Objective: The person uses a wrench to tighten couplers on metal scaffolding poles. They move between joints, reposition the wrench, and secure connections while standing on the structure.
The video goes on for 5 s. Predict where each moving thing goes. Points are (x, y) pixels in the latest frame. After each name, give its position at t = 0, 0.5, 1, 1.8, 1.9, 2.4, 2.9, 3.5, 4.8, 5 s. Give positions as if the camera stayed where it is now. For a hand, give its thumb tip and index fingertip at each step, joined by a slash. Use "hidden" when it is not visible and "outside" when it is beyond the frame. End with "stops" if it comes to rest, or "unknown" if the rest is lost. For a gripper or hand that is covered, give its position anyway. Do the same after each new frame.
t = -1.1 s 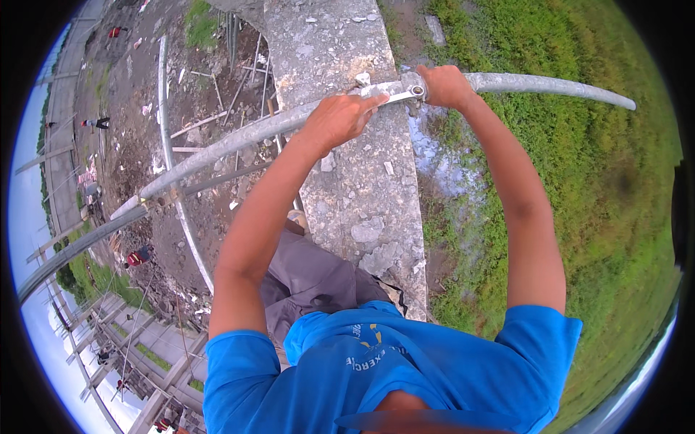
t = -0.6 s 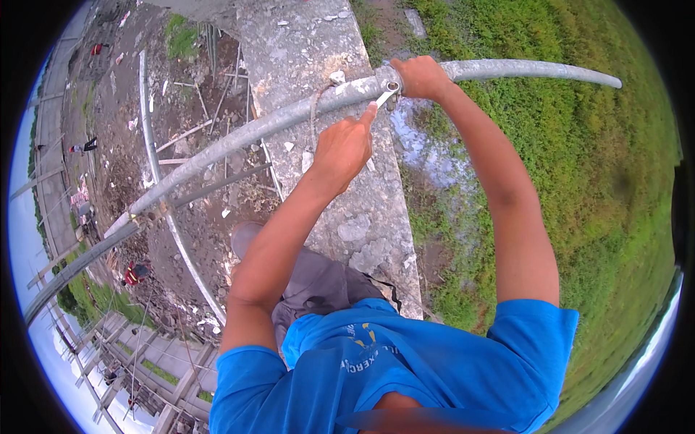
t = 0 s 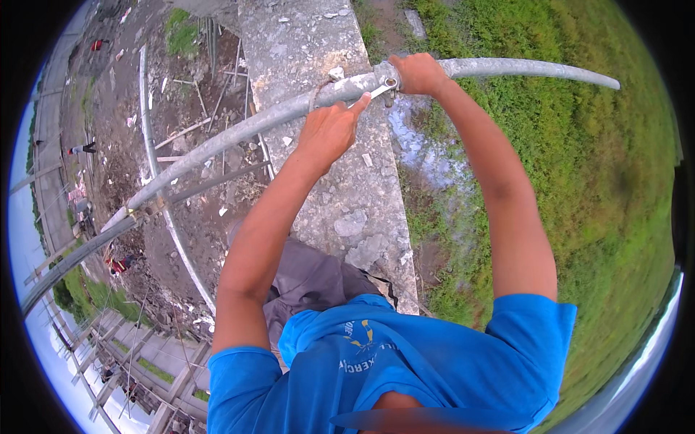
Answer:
silver ring wrench: (372, 94) (374, 96) (368, 86) (378, 99) (378, 99) (372, 96) (360, 76) (376, 95) (374, 91) (369, 80)
left hand: (351, 122)/(366, 98) (364, 120)/(369, 98) (348, 104)/(363, 89) (368, 121)/(377, 97) (363, 121)/(372, 99) (354, 118)/(368, 96) (335, 85)/(351, 72) (355, 123)/(370, 100) (357, 108)/(374, 94) (358, 94)/(363, 86)

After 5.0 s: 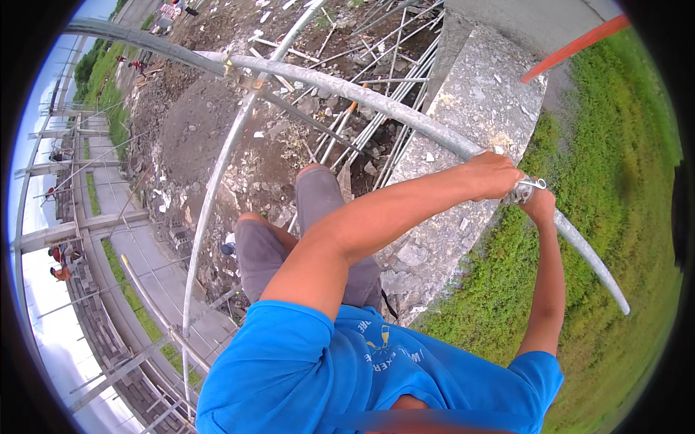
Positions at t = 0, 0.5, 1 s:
silver ring wrench: (521, 182) (301, 182) (241, 255)
left hand: (508, 184)/(512, 180) (299, 196)/(299, 190) (248, 268)/(246, 264)
right hand: (521, 199)/(531, 183) (535, 195)/(545, 172) (466, 179)/(460, 179)

